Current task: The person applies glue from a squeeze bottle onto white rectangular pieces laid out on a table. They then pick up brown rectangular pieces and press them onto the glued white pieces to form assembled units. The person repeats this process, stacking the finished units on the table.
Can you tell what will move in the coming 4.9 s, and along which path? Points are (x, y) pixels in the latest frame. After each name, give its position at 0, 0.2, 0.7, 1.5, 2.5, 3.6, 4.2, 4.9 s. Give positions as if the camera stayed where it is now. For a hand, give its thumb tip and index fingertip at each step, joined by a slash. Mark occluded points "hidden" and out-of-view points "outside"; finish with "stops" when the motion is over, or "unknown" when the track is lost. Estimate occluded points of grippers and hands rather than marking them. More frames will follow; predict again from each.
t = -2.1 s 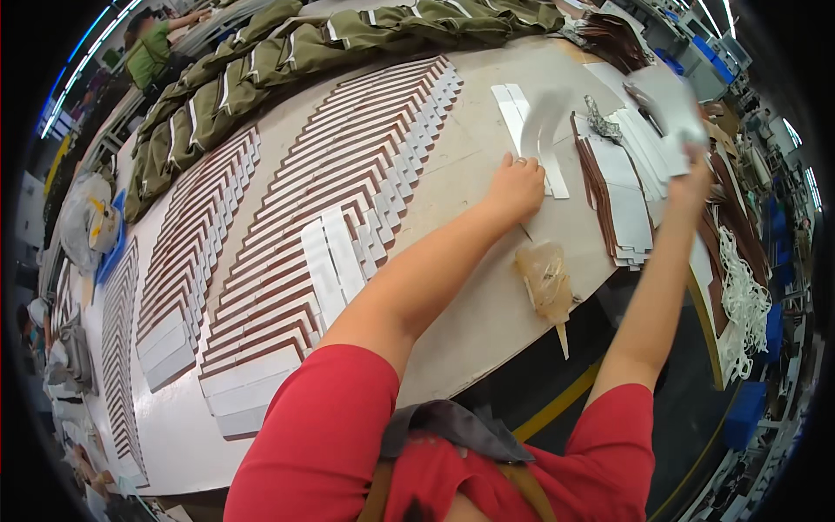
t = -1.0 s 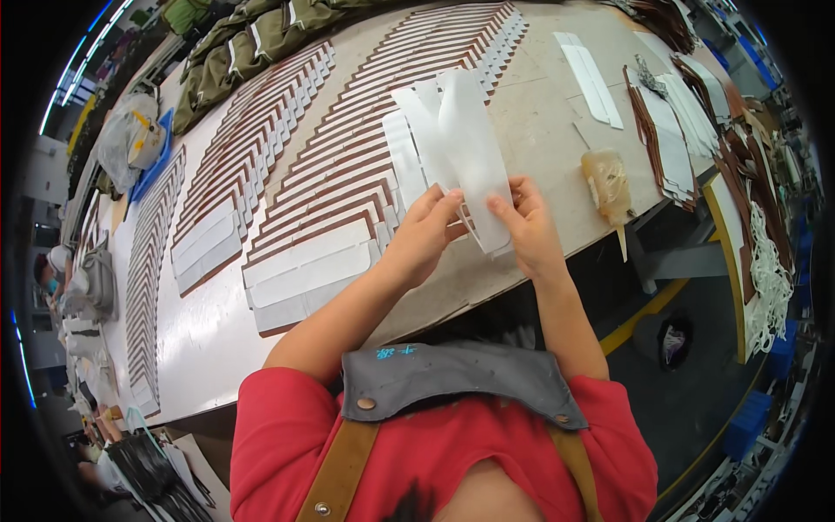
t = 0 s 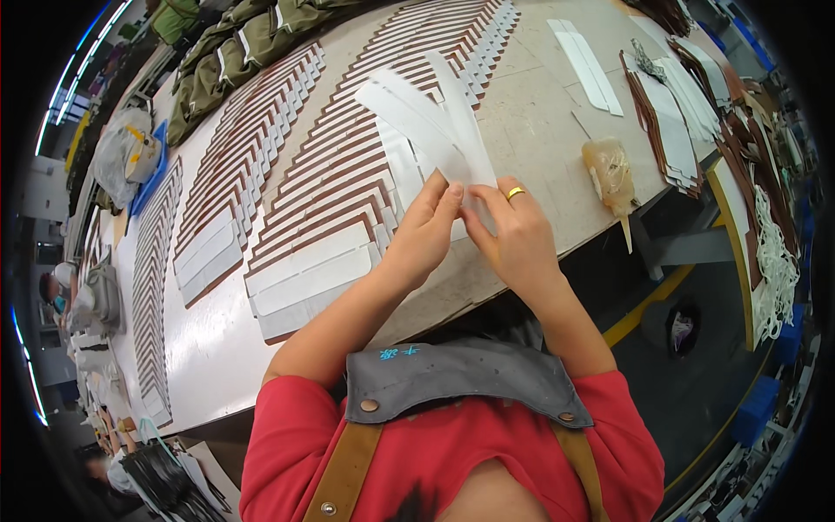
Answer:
bunch of white strips: (463, 130) (463, 131) (582, 133) (504, 116) (536, 110) (590, 88) stops
white slotted rectangular piece: (417, 128) (420, 133) (340, 175) (470, 151) (473, 138) (472, 153) stops
left hand: (460, 184)/(470, 176) (465, 187)/(475, 177) (329, 153)/(352, 147) (462, 168)/(429, 132) (511, 194)/(521, 166) (414, 188)/(418, 173) (347, 243)/(348, 227) (357, 255)/(359, 226)
right hand: (473, 209)/(478, 196) (477, 205)/(483, 199) (613, 142)/(605, 154) (497, 162)/(513, 162) (566, 136)/(565, 126) (594, 162)/(624, 160) (595, 169)/(619, 151) (652, 135)/(663, 137)

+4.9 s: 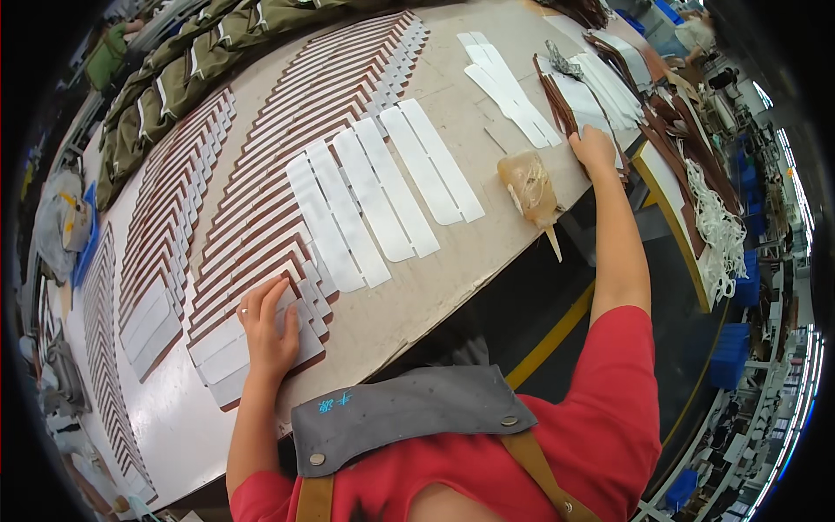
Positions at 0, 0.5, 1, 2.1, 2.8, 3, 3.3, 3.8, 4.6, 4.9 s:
glue squeeze bottle: (530, 191) (530, 191) (530, 191) (530, 191) (534, 123) (437, 89) (350, 83) (339, 84) (392, 173) (407, 181)
stack of brown pieces with white backing: (581, 111) (583, 119) (525, 83) (295, 366) (313, 367) stops
left hand: (290, 310)/(286, 281) (286, 308)/(287, 284) (227, 307)/(236, 283) (229, 412)/(200, 383) (327, 269)/(322, 248) (330, 257)/(327, 242) (329, 257)/(329, 243) unknown
right hand: (574, 134)/(585, 133) (609, 122)/(609, 119) (594, 4)/outside (439, 188)/(431, 172) (548, 102)/(522, 107) (469, 67)/(437, 80) (355, 69)/(360, 79) (339, 73)/(349, 77) (382, 165)/(392, 157) (411, 149)/(402, 159)

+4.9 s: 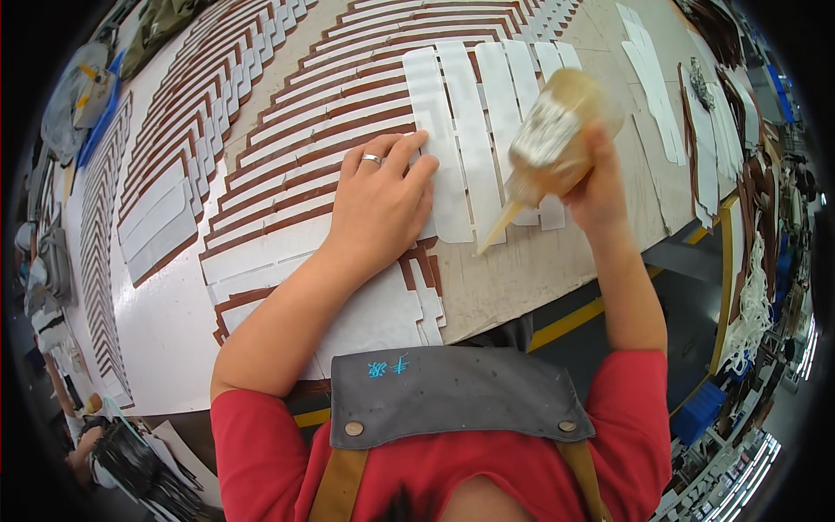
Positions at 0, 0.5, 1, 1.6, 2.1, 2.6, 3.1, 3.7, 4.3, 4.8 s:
glue squeeze bottle: (558, 137) outside (541, 55) (575, 202) (570, 23) (547, 3) (569, 73) (613, 120) (583, 13) (595, 75)
left hand: (421, 184)/(429, 168) (423, 185)/(429, 168) (421, 184)/(429, 168) (419, 181)/(426, 167) (420, 184)/(429, 168) (421, 186)/(429, 169) (418, 184)/(427, 168) (416, 184)/(423, 169) (493, 213)/(502, 191) (489, 210)/(502, 187)
right hand: (598, 112)/(557, 108) outside (554, 39)/(543, 45) (543, 273)/(589, 140) (583, 26)/(572, 11) outside (579, 66)/(569, 61) (653, 107)/(607, 95) (589, 1)/(576, 8) (608, 63)/(594, 63)

